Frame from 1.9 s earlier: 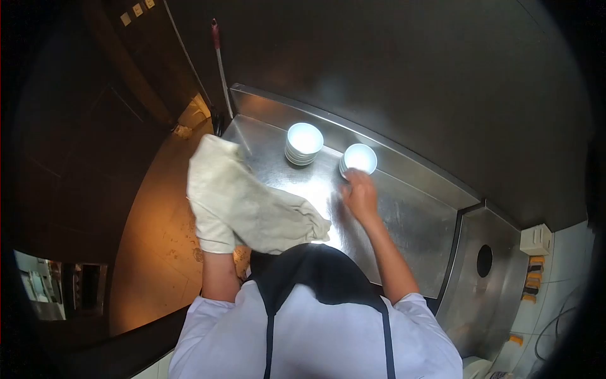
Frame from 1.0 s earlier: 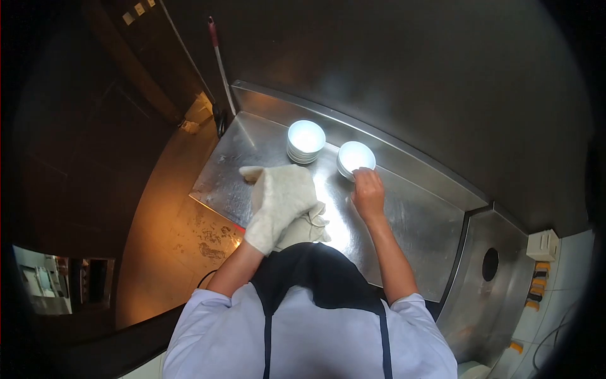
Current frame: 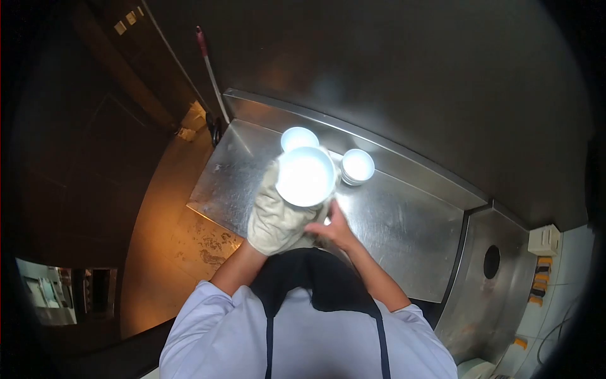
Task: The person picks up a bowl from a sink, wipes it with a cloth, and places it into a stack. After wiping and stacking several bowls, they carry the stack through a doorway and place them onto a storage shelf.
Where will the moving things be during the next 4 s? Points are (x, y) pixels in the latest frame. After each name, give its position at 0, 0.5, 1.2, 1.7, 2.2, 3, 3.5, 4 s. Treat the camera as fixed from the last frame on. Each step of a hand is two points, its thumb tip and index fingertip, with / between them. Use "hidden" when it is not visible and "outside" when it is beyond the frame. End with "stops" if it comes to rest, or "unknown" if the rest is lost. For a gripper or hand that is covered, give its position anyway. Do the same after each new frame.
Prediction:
off-white cloth: (279, 218) (231, 216) (251, 209) (286, 208) (272, 203) (282, 168) (273, 184) (302, 200)
small white bowl: (306, 176) (224, 173) (264, 176) (262, 174) (278, 193) (301, 135) (299, 140) (299, 140)
small white bowl: (358, 165) (358, 165) (358, 165) (358, 165) (358, 165) (358, 165) (350, 156) (339, 189)
left hand: (323, 194)/(312, 165) (190, 188)/(207, 172) (272, 216)/(262, 193) (259, 195)/(255, 184) (274, 177)/(284, 174) (288, 147)/(287, 145) (282, 155)/(283, 157) (340, 179)/(350, 171)
right hand: (304, 225)/(315, 195) (298, 222)/(297, 190) (271, 190)/(265, 179) (349, 185)/(327, 161) (299, 184)/(290, 175) (355, 185)/(358, 176) (356, 174)/(354, 170) (343, 214)/(349, 198)

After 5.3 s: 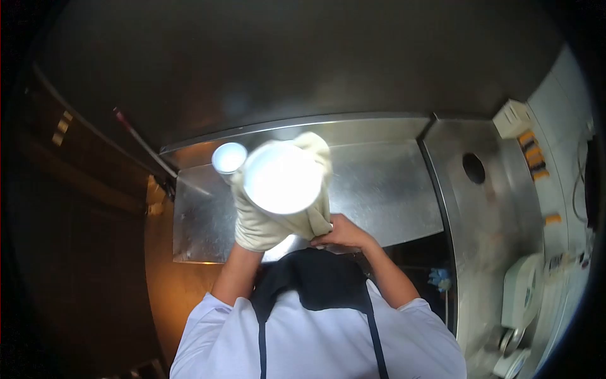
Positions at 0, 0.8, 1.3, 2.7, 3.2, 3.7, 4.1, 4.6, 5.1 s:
off-white cloth: (279, 223) (215, 225) (213, 222) (215, 207) (227, 189) (202, 200) (235, 209) (275, 194) (342, 193)
small white bowl: (282, 177) (230, 197) (218, 189) (213, 165) (228, 155) stops
small white bowl: (287, 153) (287, 153) (287, 153) (287, 153) (287, 153) (286, 150) (275, 162) (314, 179) (379, 191)
left hand: (236, 169)/(276, 152) (228, 217)/(219, 207) (229, 220)/(213, 207) (213, 180)/(205, 177) (214, 167)/(213, 163) (178, 173)/(189, 173) (220, 187)/(235, 183) (293, 187)/(295, 181) (360, 200)/(366, 192)
right hand: (318, 241)/(316, 219) (215, 207)/(211, 193) (232, 207)/(217, 194) (250, 217)/(259, 218) (294, 169)/(291, 165) (293, 155)/(293, 154) (285, 166)/(282, 169) (327, 193)/(312, 180) (432, 236)/(433, 221)

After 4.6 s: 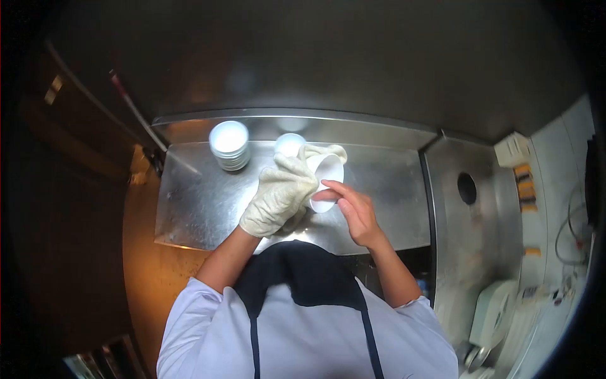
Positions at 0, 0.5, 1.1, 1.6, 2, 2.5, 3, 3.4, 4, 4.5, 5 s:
off-white cloth: (282, 192) (354, 203) (355, 208) (326, 204) (307, 208) (234, 214) (243, 189) (228, 209) (269, 188) (225, 218) (217, 186)
small white bowl: (325, 182) (390, 205) (391, 216) (366, 204) (295, 158) (260, 167) (231, 174) (231, 182) (232, 191) (237, 218) (212, 136)
left hand: (303, 187)/(306, 181) (370, 212)/(379, 205) (367, 225)/(381, 196) (359, 219)/(362, 177) (261, 149)/(298, 134) (219, 185)/(230, 168) (219, 195)/(222, 185) (234, 197)/(234, 187) (227, 206)/(223, 198) (239, 205)/(230, 190) (208, 157)/(206, 150)
right hand: (340, 201)/(326, 184) (426, 253)/(430, 238) (393, 257)/(395, 224) (404, 256)/(405, 249) (324, 250)/(324, 231) (268, 217)/(252, 204) (256, 152)/(257, 129) (247, 198)/(244, 189) (276, 204)/(275, 158) (236, 195)/(222, 179) (263, 209)/(259, 203)

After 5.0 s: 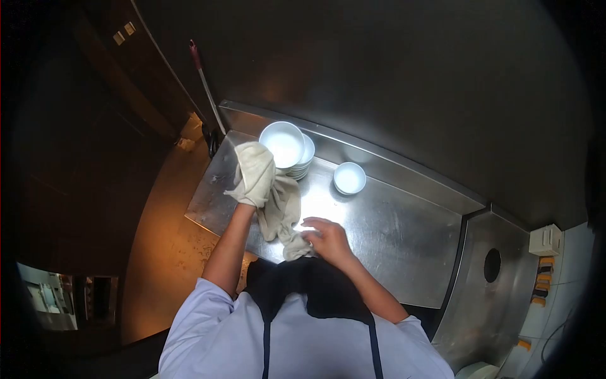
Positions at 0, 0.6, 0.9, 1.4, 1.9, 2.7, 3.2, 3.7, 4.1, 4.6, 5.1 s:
off-white cloth: (270, 194) (275, 190) (261, 207) (268, 223) (265, 228) (273, 238) (217, 222) (248, 224) (303, 236) (278, 236) (286, 233)
small white bowl: (281, 145) (295, 146) stops
small white bowl: (349, 177) (349, 177) (348, 188) (340, 207) (340, 209) (305, 206) (180, 178) (239, 192) (290, 202) (286, 205) (291, 190)
left hand: (271, 163)/(270, 155) (271, 148)/(271, 147) (260, 187)/(256, 178) (271, 212)/(266, 202) (266, 214)/(264, 208) (312, 226)/(303, 190) (162, 186)/(167, 172) (277, 223)/(270, 193) (242, 210)/(234, 203) (288, 237)/(280, 205) (280, 212)/(280, 203)
right hand: (308, 232)/(306, 225) (347, 197)/(348, 195) (346, 207)/(349, 208) (337, 221)/(341, 191) (337, 224)/(339, 193) (310, 244)/(324, 170) (328, 244)/(329, 228) (265, 206)/(262, 189) (358, 183)/(343, 153) (316, 199)/(292, 195) (265, 254)/(257, 220)

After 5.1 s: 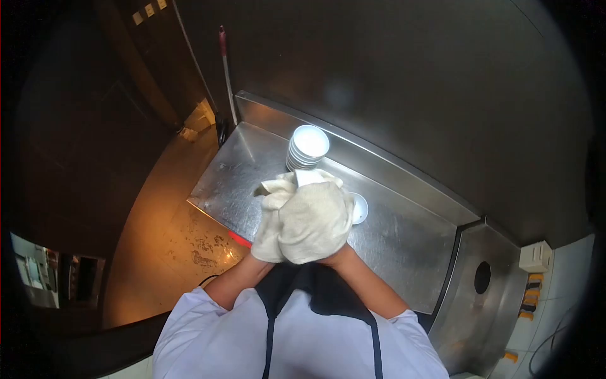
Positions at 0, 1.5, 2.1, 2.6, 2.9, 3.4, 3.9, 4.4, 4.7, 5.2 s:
off-white cloth: (303, 218) (294, 175) (333, 223) (378, 255) (356, 249) (327, 230) (300, 221) (304, 213) (335, 214) (296, 210)
small white bowl: (308, 180) (313, 138) stops
small white bowl: (358, 208) (353, 208) (364, 221) (401, 259) (399, 219) (317, 202) (318, 200) (319, 199) (300, 194) (286, 219)
left hand: (295, 200)/(295, 191) (302, 132)/(303, 135) (357, 227)/(362, 213) (410, 245)/(410, 253) (386, 194)/(414, 211) (296, 199)/(314, 185) (311, 225)/(318, 191) (323, 228)/(322, 179) (290, 205)/(287, 181) (291, 205)/(291, 193)
right hand: (286, 233)/(284, 199) (352, 227)/(350, 221) (348, 247)/(363, 233) (407, 281)/(432, 277) (345, 278)/(354, 261) (354, 252)/(356, 222) (336, 207)/(317, 200) (302, 222)/(302, 200) (400, 187)/(373, 164) (304, 196)/(287, 197)

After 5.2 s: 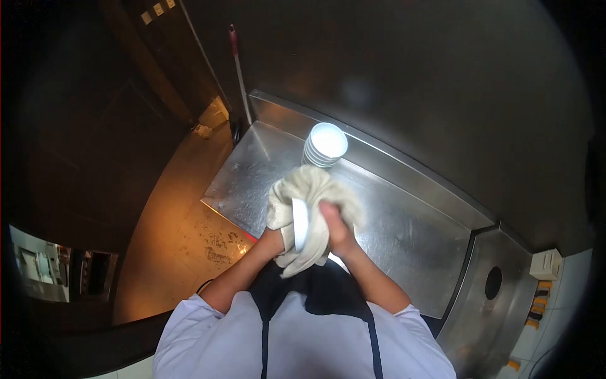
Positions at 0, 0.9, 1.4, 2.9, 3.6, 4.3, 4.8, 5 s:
off-white cloth: (311, 216) (315, 167) (328, 200) hidden hidden hidden hidden hidden
small white bowl: (300, 224) (331, 137) (331, 139) (144, 270) (74, 282) (72, 310) (68, 323) (65, 325)
stack of white bowls: (324, 147) (324, 147) (324, 147) (141, 271) (71, 272) (69, 302) (67, 317) (65, 320)
left hand: (306, 210)/(306, 197) (318, 134)/(315, 132) (283, 176)/(283, 177) (144, 240)/(150, 239) (75, 258)/(78, 253) (64, 293)/(65, 289) (63, 310)/(64, 305) (61, 314)/(62, 310)
right hand: (319, 204)/(301, 203) (348, 197)/(336, 194) (365, 140)/(364, 147) (127, 270)/(118, 253) (74, 280)/(65, 279) (57, 294)/(57, 298) (99, 260)/(101, 256) (93, 273)/(96, 271)

